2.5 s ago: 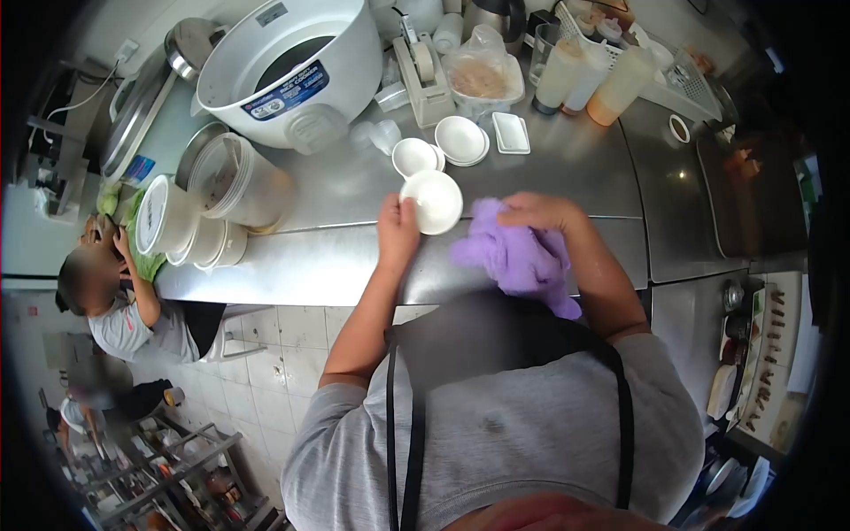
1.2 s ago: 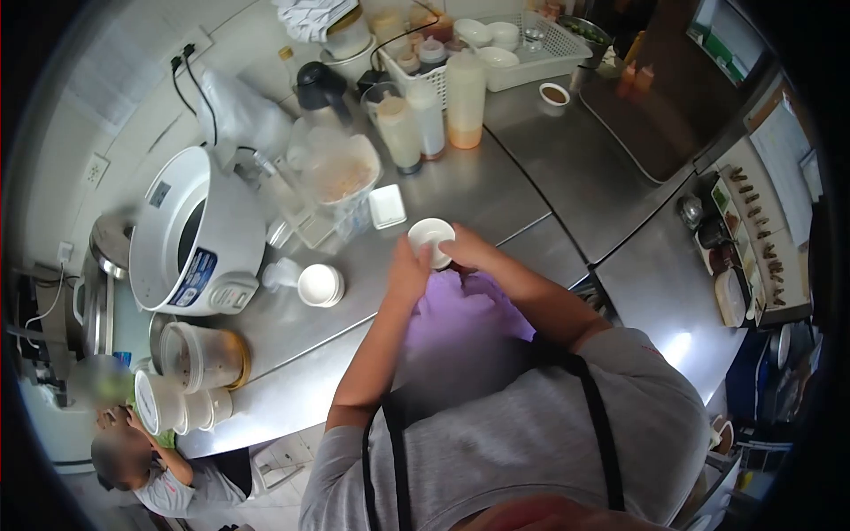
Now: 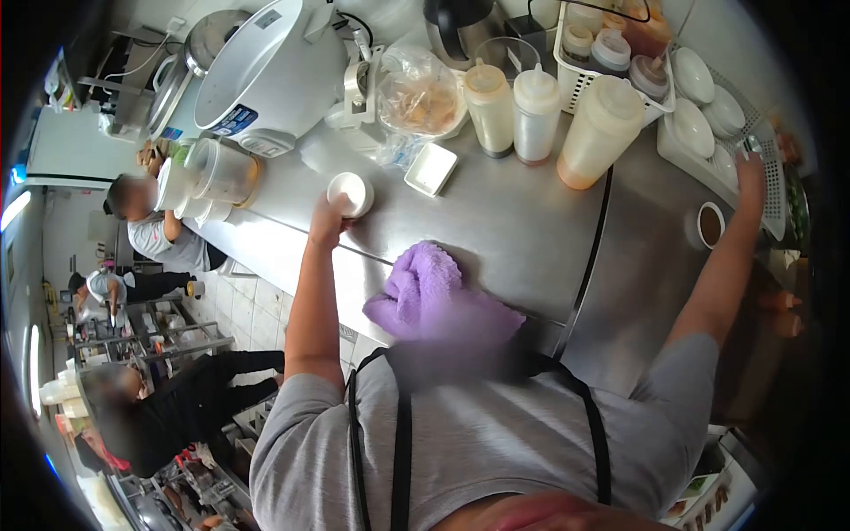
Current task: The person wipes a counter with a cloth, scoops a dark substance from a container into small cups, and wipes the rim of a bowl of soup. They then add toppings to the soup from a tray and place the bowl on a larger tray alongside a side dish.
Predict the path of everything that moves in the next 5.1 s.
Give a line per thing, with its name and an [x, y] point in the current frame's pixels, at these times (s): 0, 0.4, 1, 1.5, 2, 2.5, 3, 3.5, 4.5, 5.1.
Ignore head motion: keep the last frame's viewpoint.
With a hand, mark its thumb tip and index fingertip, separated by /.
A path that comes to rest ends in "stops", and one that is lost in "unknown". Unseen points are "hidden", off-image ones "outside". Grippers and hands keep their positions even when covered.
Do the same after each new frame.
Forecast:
purple cloth: [436, 297] [436, 297] [436, 297] [436, 297] [436, 297] [437, 293] [449, 301] [423, 249] hidden [152, 81]
round white dish: [725, 165] [745, 184] hidden hidden hidden hidden hidden hidden hidden hidden
stack of shallow white dishes: [724, 169] [743, 187] hidden hidden hidden hidden hidden hidden hidden hidden
stack of small white bowls: [349, 194] [538, 235] [725, 159] [731, 164] stops
rectangular white dishes: [430, 169] [430, 169] [427, 169] [504, 212] [540, 259] [753, 190] hidden hidden hidden hidden
left hand: [343, 194]/[347, 192] [532, 225]/[531, 200] [412, 173]/[395, 162] [490, 207]/[495, 193] [517, 266]/[524, 240] [467, 313]/[466, 290] [446, 322]/[437, 280] [344, 254]/[335, 226] unknown
right hand: [739, 151]/[748, 153] [543, 251]/[550, 204] [733, 162]/[741, 165] [575, 253]/[583, 204] [570, 264]/[566, 232] [768, 187]/[770, 185] [761, 195]/[767, 189] [456, 335]/[465, 284] unknown

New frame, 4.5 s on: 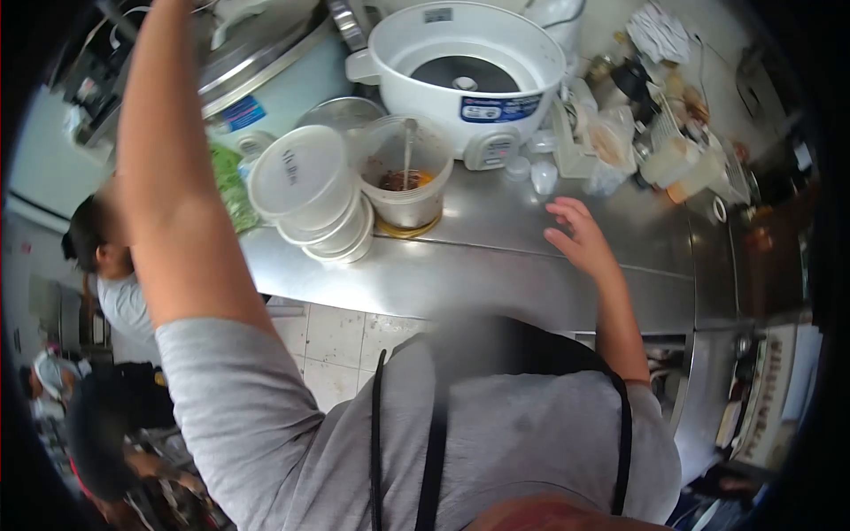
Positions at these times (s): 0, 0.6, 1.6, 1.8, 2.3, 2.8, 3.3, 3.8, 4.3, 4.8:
translucent sauce tub: [404, 171] [404, 171] [516, 208] [540, 214] [611, 247] [658, 241] [679, 244] stops
yellow lid: [408, 227] [408, 227] hidden hidden [570, 281] [605, 273] [634, 265] stops
clear plastic sauce cups: [543, 175] [543, 175] hidden hidden hidden hidden [547, 177] [578, 202] [578, 210] [574, 214]

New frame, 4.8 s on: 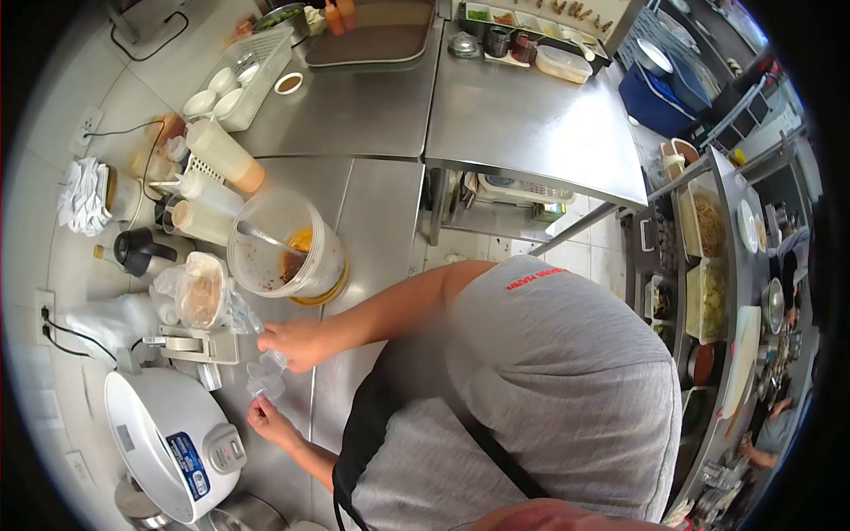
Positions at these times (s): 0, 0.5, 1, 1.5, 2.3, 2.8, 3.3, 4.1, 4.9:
metal spoon: [271, 240] [271, 240] [278, 248] [316, 249] [318, 258] [303, 234] [289, 208] [286, 237] [259, 225]
small clear lidded cup: hidden [265, 418] [270, 423] [258, 323] [233, 288] [225, 270] [223, 274] [222, 330] [234, 301]
left hand: [260, 398]/[262, 401] [262, 423]/[260, 428] [262, 417]/[245, 439] [258, 315]/[215, 338] [232, 279]/[192, 287] [232, 280]/[189, 281] [234, 280]/[180, 309] [233, 340]/[186, 377] [246, 316]/[185, 330]
right hand: [293, 365]/[267, 352] [298, 347]/[277, 333] [251, 240]/[249, 244] [289, 228]/[286, 226] [293, 224]/[298, 222] [283, 236]/[285, 233] [291, 179]/[294, 174] [295, 214]/[302, 210] [286, 191]/[287, 189]

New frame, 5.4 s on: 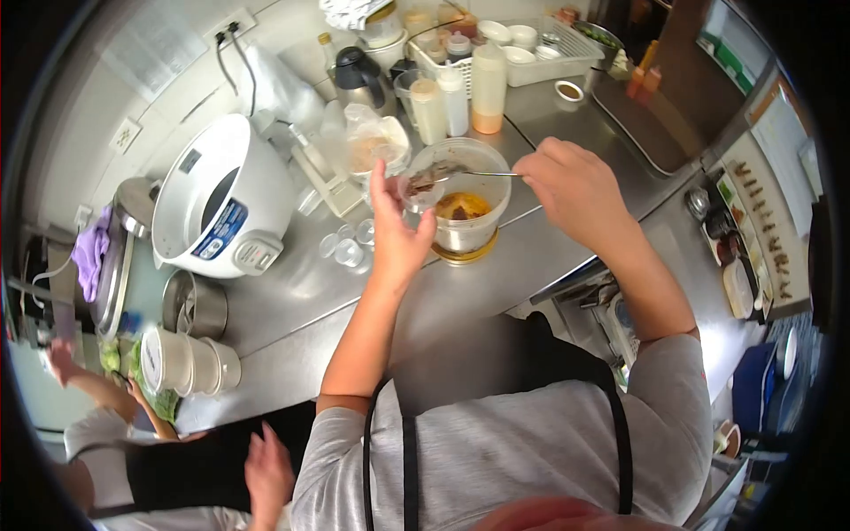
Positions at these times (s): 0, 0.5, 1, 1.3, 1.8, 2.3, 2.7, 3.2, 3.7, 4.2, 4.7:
metal spoon: [458, 173] [495, 182] [477, 177] [469, 176] [480, 205] [465, 196] [452, 188] [435, 178] [447, 163] [414, 162] [398, 195]
small clear lidded cup: [417, 191] [395, 190] [371, 191] [336, 236] [313, 296] stops
small clear lidded cup: [348, 252] [348, 252] [348, 252] [348, 252] [348, 252] [342, 253] [345, 253] [355, 242] [341, 243] [357, 233] [372, 228]
left hand: [429, 211]/[379, 162] [432, 211]/[385, 163] [411, 205]/[360, 166] [344, 252]/[289, 238] [331, 290]/[297, 281] [351, 264]/[350, 263] [349, 260]/[349, 259] [358, 250]/[356, 249] [349, 242]/[344, 243] [370, 241]/[321, 213] [393, 228]/[329, 192]
right hand: [538, 180]/[529, 173] [540, 207]/[535, 198] [550, 166]/[536, 156] [504, 152]/[502, 152] [479, 181]/[484, 181] [475, 186]/[478, 187] [452, 194]/[459, 189] [480, 155]/[483, 156] [492, 150]/[492, 152] [473, 152]/[470, 154] [467, 171]/[458, 169]

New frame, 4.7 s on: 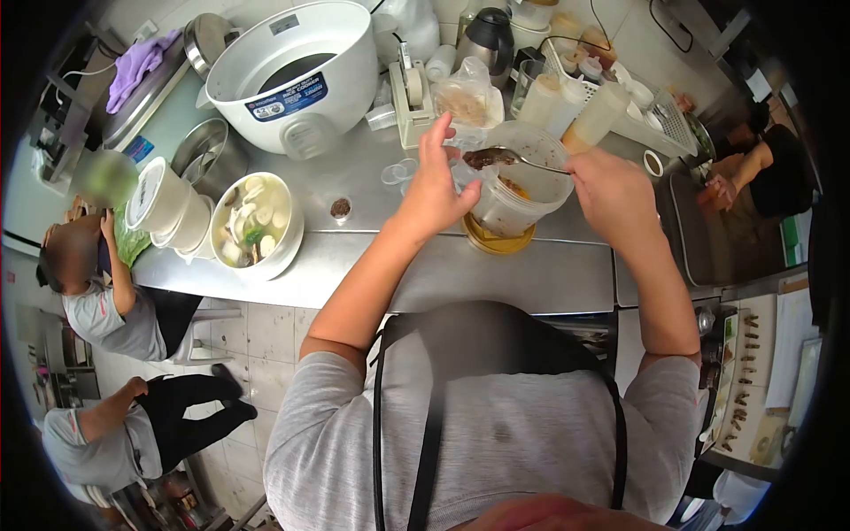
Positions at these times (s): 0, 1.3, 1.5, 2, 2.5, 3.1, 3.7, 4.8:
translucent sauce tub: [518, 178] [518, 178] [518, 178] [518, 178] [532, 183] [541, 201] [597, 205] [579, 182]
metal spoon: [511, 158] [536, 135] [542, 166] [543, 164] hidden hidden [579, 215] [456, 216]
small clear lidded cup: [464, 173] [453, 160] [425, 207] [427, 229] stops
left hand: [478, 185]/[445, 116] [466, 177]/[410, 121] [441, 216]/[403, 171] [440, 211]/[420, 183] [503, 163]/[496, 160] [520, 183]/[517, 162] [583, 181]/[576, 165] [442, 244]/[403, 204]
right hand: [583, 177]/[577, 170] [603, 167]/[597, 162] [588, 170]/[584, 169] [577, 173]/[573, 172] [563, 198]/[560, 197] [568, 216]/[568, 210] [604, 238]/[602, 236] [502, 220]/[498, 220]

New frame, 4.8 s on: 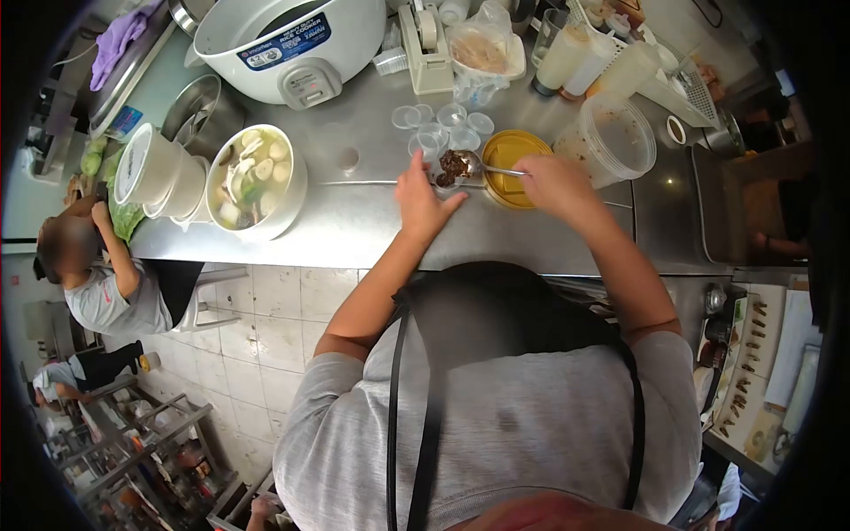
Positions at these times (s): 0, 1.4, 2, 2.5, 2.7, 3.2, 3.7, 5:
translucent sauce tub: [610, 139] [610, 139] [610, 139] [610, 139] [610, 139] [610, 139] [610, 139] [619, 168]
metal spoon: [478, 167] [493, 137] [491, 136] [488, 137] [489, 140] [498, 130] [516, 131] [612, 170]
small clear lidded cup: [464, 141] [461, 144] [466, 140] [465, 139] [466, 138] [474, 134] [476, 130] [512, 139]
left hand: [460, 197]/[418, 152] [466, 165]/[438, 115] [462, 151]/[449, 113] [467, 150]/[451, 109] [468, 151]/[452, 108] [474, 154]/[455, 105] [483, 136]/[458, 94] [592, 163]/[584, 152]
right hand: [530, 174]/[525, 173] [542, 162]/[533, 155] [540, 161]/[532, 155] [535, 167]/[528, 160] [535, 167]/[527, 161] [547, 166]/[538, 158] [566, 164]/[556, 156] [626, 189]/[626, 180]

